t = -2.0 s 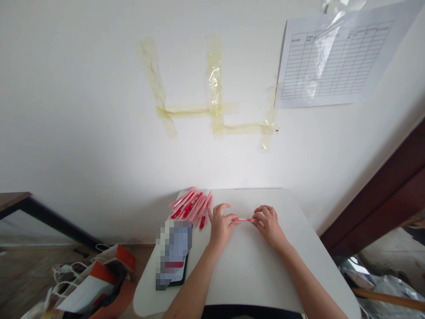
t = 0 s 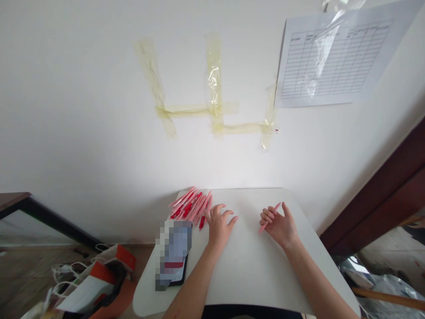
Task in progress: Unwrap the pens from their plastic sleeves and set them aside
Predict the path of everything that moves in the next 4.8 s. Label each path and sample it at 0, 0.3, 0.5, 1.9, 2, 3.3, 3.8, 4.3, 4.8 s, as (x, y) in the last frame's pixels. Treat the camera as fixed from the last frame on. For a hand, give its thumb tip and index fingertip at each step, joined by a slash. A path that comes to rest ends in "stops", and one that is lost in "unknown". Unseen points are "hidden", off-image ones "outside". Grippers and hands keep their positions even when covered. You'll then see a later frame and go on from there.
pink pen: (270, 218) (270, 218) (269, 220) (271, 204) (274, 198) (284, 196) (284, 200) stops
pink pen with red cap: (205, 214) (205, 214) (205, 214) (205, 214) (205, 214) (205, 214) (205, 214) (208, 209) (210, 205)
left hand: (235, 217)/(233, 215) (235, 217)/(233, 215) (235, 217)/(233, 215) (234, 219)/(233, 218) (233, 220)/(233, 218) (232, 220)/(232, 218) (231, 220)/(233, 215) (211, 212)/(208, 205) (206, 211)/(205, 209)
right hand: (282, 203)/(277, 216) (284, 203)/(279, 218) (281, 204)/(279, 219) (269, 204)/(268, 197) (274, 201)/(272, 197) (278, 198)/(279, 189) (251, 212)/(254, 202) (250, 211)/(253, 200) unknown

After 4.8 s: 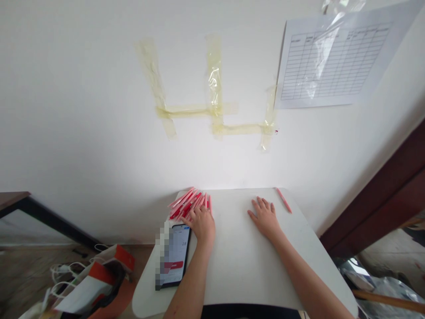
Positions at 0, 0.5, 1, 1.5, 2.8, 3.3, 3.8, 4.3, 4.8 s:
pink pen body: (206, 204) (223, 204) (237, 215) stops
left hand: (205, 212)/(204, 210) (219, 211)/(221, 208) (230, 218)/(235, 214) (233, 218)/(235, 212) (231, 215)/(232, 213) stops

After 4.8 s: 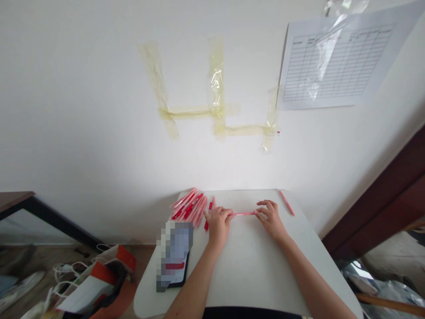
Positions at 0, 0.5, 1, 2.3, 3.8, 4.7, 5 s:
pink pen body: (237, 214) (237, 214) (237, 214) (237, 214) (233, 212) (229, 211) (228, 211)
left hand: (232, 216)/(233, 213) (232, 216)/(234, 214) (232, 216)/(233, 214) (232, 215)/(233, 213) (228, 214)/(229, 212) (222, 216)/(225, 211) (222, 215)/(224, 210)
right hand: (255, 212)/(254, 215) (255, 214)/(254, 213) (255, 213)/(255, 214) (256, 212)/(254, 214) (256, 211)/(256, 210) (259, 209)/(259, 208) (261, 209)/(260, 208)

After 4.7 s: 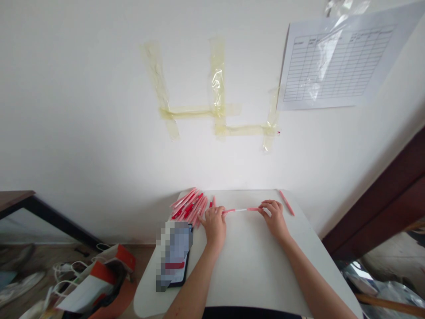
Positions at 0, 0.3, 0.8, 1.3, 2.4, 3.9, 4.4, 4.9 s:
thin white pen refill: (240, 210) (240, 209) (241, 209) (244, 210) (244, 211) (227, 205) stops
left hand: (222, 216)/(225, 211) (222, 215)/(224, 210) (222, 216)/(225, 212) (228, 218)/(230, 214) (227, 217)/(232, 213) (224, 216)/(223, 215) (226, 217)/(225, 212) (238, 223)/(238, 220)

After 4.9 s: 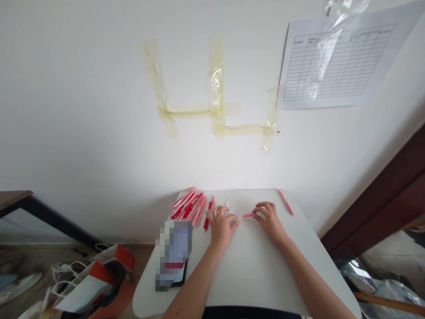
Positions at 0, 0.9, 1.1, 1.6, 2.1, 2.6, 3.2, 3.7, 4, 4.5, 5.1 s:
translucent pink pen barrel: (250, 215) (256, 210) (260, 209) stops
right hand: (254, 214)/(253, 213) (259, 210)/(259, 209) (262, 209)/(264, 212) (262, 209)/(266, 215) (264, 209)/(267, 212) (263, 210)/(266, 207) (249, 221)/(245, 219) (248, 221)/(245, 222) (249, 221)/(246, 222) (260, 213)/(259, 214) (262, 213)/(261, 214)

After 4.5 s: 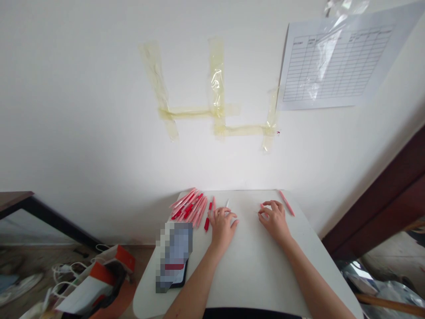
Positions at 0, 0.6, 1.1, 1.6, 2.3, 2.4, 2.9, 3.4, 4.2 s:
pink pen body: hidden hidden hidden hidden hidden hidden (225, 212) (234, 215) (231, 213)
thin white pen refill: (227, 204) (227, 204) (227, 204) (227, 204) (227, 204) (227, 204) (228, 204) (242, 210) (247, 211)
left hand: (236, 222)/(237, 219) (234, 221)/(236, 220) (233, 221)/(236, 220) (233, 221)/(236, 221) (233, 221)/(235, 220) (230, 219)/(232, 216) (223, 217)/(223, 216) (232, 217)/(233, 217) (227, 217)/(230, 216)
right hand: (261, 214)/(259, 214) (263, 213)/(261, 215) (263, 212)/(263, 214) (264, 212)/(264, 213) (263, 211)/(264, 212) (263, 211)/(263, 212) (263, 210)/(263, 209) (257, 214)/(254, 205) (261, 210)/(257, 209)

